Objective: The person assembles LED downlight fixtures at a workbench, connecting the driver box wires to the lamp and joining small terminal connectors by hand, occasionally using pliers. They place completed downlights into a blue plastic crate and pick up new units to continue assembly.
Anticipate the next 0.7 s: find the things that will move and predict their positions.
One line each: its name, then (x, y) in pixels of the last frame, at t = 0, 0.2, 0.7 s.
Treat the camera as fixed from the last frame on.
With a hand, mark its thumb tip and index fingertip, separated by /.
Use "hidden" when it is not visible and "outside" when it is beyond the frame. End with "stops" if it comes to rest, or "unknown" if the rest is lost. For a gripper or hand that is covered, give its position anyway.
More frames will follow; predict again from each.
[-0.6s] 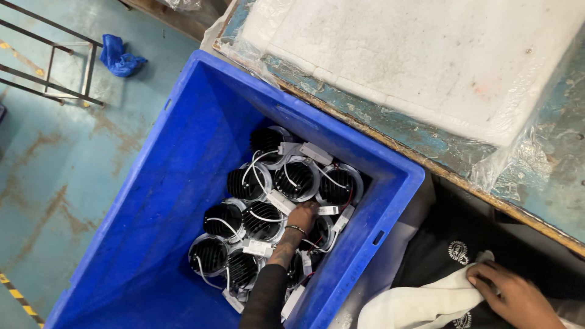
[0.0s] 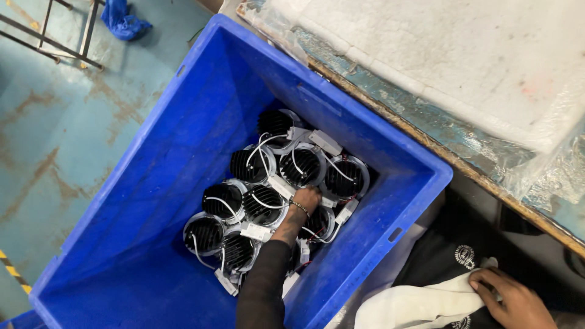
left hand: (318, 196)/(320, 195) (314, 204)/(320, 192) (330, 235)/(336, 225)

